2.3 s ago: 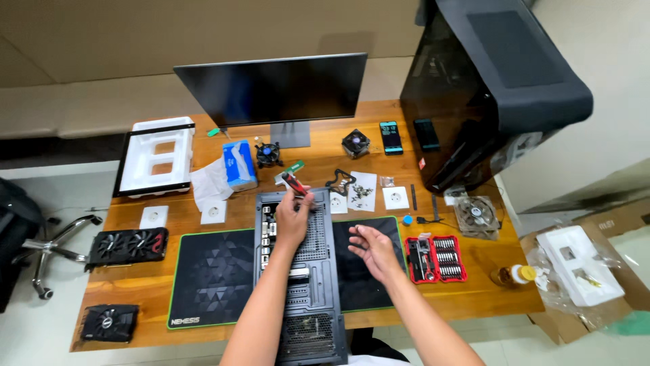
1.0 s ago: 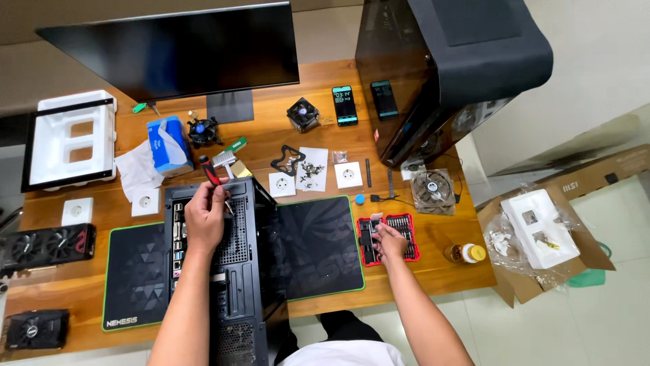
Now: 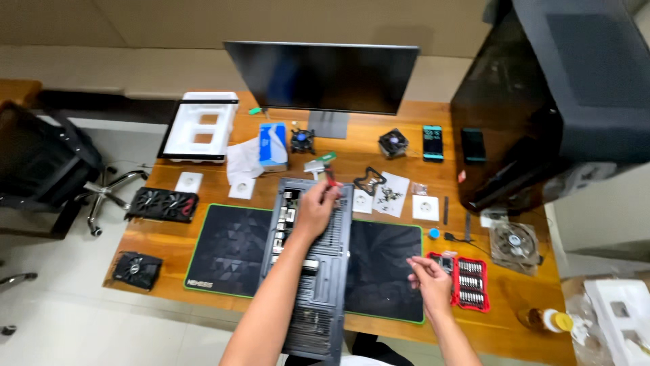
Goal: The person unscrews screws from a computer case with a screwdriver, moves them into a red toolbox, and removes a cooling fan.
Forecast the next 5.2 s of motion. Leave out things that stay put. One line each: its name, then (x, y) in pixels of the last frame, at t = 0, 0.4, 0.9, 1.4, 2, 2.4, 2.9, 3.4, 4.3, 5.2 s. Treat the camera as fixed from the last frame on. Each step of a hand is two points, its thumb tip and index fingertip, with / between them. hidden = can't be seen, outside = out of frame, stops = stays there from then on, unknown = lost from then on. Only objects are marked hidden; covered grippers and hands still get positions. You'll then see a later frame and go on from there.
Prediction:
red and black screwdriver: (331, 185) (310, 180) (296, 211) (298, 214) (293, 217) (294, 218) (289, 224) (289, 229) (289, 235) (284, 234)
left hand: (333, 188)/(339, 186) (309, 183)/(316, 182) (298, 214)/(303, 206) (298, 229)/(305, 222) (295, 229)/(301, 223) (299, 232)/(301, 225) (297, 239)/(295, 229) (298, 235)/(302, 231) (293, 236)/(294, 244) (291, 237)/(291, 244)
right hand: (412, 264)/(413, 258) (350, 214)/(353, 205) (298, 208)/(304, 193) (291, 219)/(297, 208) (287, 221)/(289, 207) (292, 221)/(287, 203) (284, 225)/(283, 214) (292, 229)/(289, 234) (302, 233)/(305, 242) (294, 232)/(300, 238)

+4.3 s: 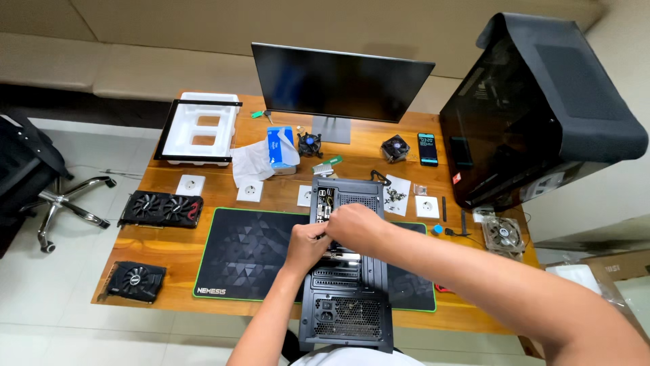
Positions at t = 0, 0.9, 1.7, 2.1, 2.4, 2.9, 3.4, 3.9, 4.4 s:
left hand: (331, 231)/(333, 238) (334, 231)/(334, 238) (337, 233)/(342, 233) (345, 232)/(344, 228) (344, 233)/(342, 227) (343, 234)/(340, 232) (343, 233)/(342, 226) (341, 232)/(332, 231) (342, 234)/(339, 230)

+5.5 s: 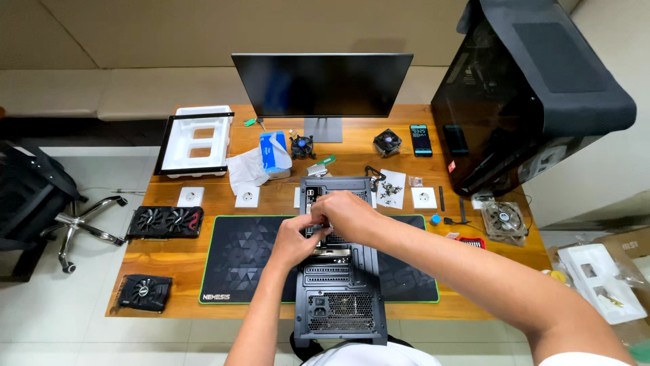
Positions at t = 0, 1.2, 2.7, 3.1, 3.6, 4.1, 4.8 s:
red and black screwdriver: (320, 223) (315, 222) (300, 218) (302, 219) (302, 225) (314, 231) (308, 233)
small screw: hidden hidden (326, 231) (334, 226) (346, 228) (386, 242) (453, 253)
left hand: (329, 231)/(327, 224) (329, 231)/(319, 226) (319, 222)/(305, 222) (322, 222)/(309, 223) (317, 223)/(310, 219) (324, 233)/(321, 226) (318, 236)/(313, 229)
right hand: (332, 224)/(322, 223) (337, 224)/(336, 221) (325, 234)/(332, 234) (334, 231)/(337, 230) (349, 235)/(347, 231) (388, 245)/(386, 242) (453, 254)/(451, 253)

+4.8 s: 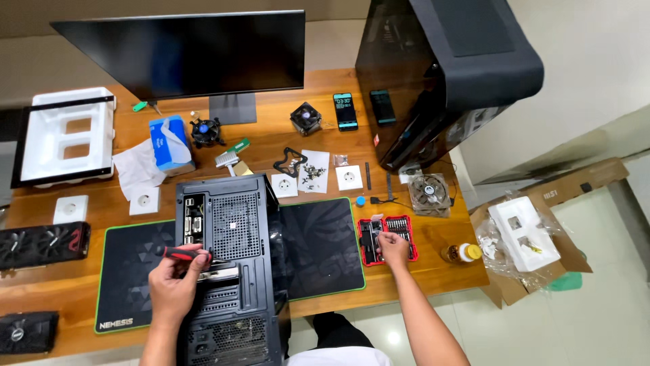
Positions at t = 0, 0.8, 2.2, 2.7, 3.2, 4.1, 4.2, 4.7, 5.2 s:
red and black screwdriver: (189, 255) (180, 253) (195, 197) (202, 184) (197, 179) (195, 187) (198, 185) stops
left hand: (202, 257)/(198, 248) (193, 250)/(190, 242) (208, 201)/(210, 195) (187, 197)/(192, 177) (183, 193)/(187, 178) (196, 192)/(191, 175) (198, 192)/(192, 174) stops
right hand: (379, 237)/(378, 235) (378, 238)/(379, 236) (213, 217)/(207, 195) (204, 202)/(202, 192) (199, 195)/(200, 186) (201, 197)/(201, 196) (206, 193)/(206, 194) (208, 194)/(209, 200) (214, 193)/(217, 197)

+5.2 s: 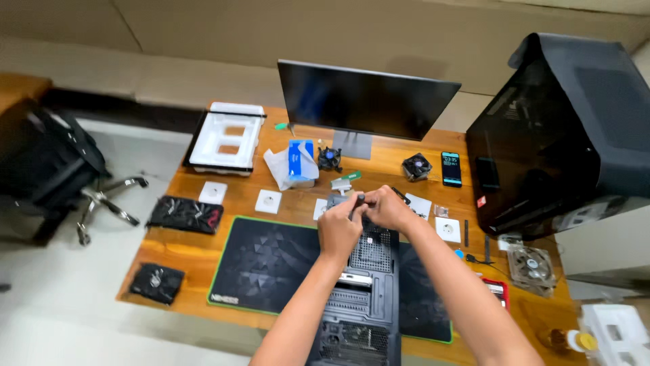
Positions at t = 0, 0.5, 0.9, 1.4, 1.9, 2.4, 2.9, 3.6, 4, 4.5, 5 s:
left hand: (365, 205)/(360, 193) (360, 199)/(365, 191) (364, 201)/(364, 194) (361, 202)/(357, 189) (360, 197)/(364, 192) (362, 195)/(358, 190) (364, 199)/(365, 185) (366, 196)/(361, 192) (361, 196)/(368, 190) (371, 201)/(358, 195) (362, 192)/(369, 188)
right hand: (362, 209)/(364, 213) (350, 211)/(355, 209) (355, 211)/(360, 211) (352, 206)/(351, 203) (355, 207)/(355, 206) (354, 200)/(352, 204) (356, 205)/(352, 202) (355, 199)/(351, 203) (355, 204)/(354, 208) (363, 202)/(356, 204) (358, 200)/(360, 211)

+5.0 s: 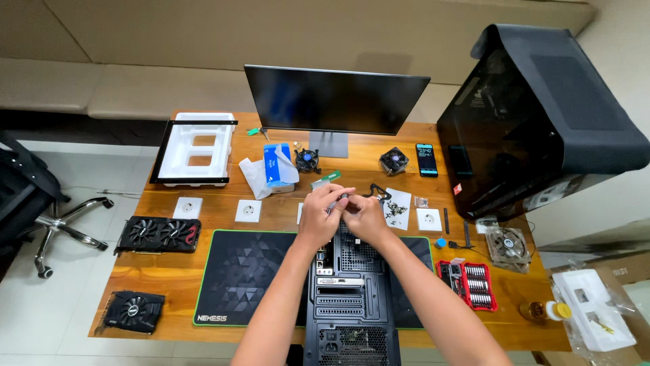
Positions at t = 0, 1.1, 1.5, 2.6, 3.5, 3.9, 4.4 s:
left hand: (347, 196)/(353, 190) (344, 199)/(341, 193) (349, 209)/(348, 193) (354, 210)/(346, 198) (350, 212)/(347, 200) (345, 208)/(349, 194) (351, 212)/(349, 200)
right hand: (342, 203)/(345, 214) (336, 213)/(338, 213) (337, 215)/(337, 208) (342, 214)/(339, 211) (342, 218)/(341, 216) (336, 218)/(337, 211) (343, 213)/(341, 216)

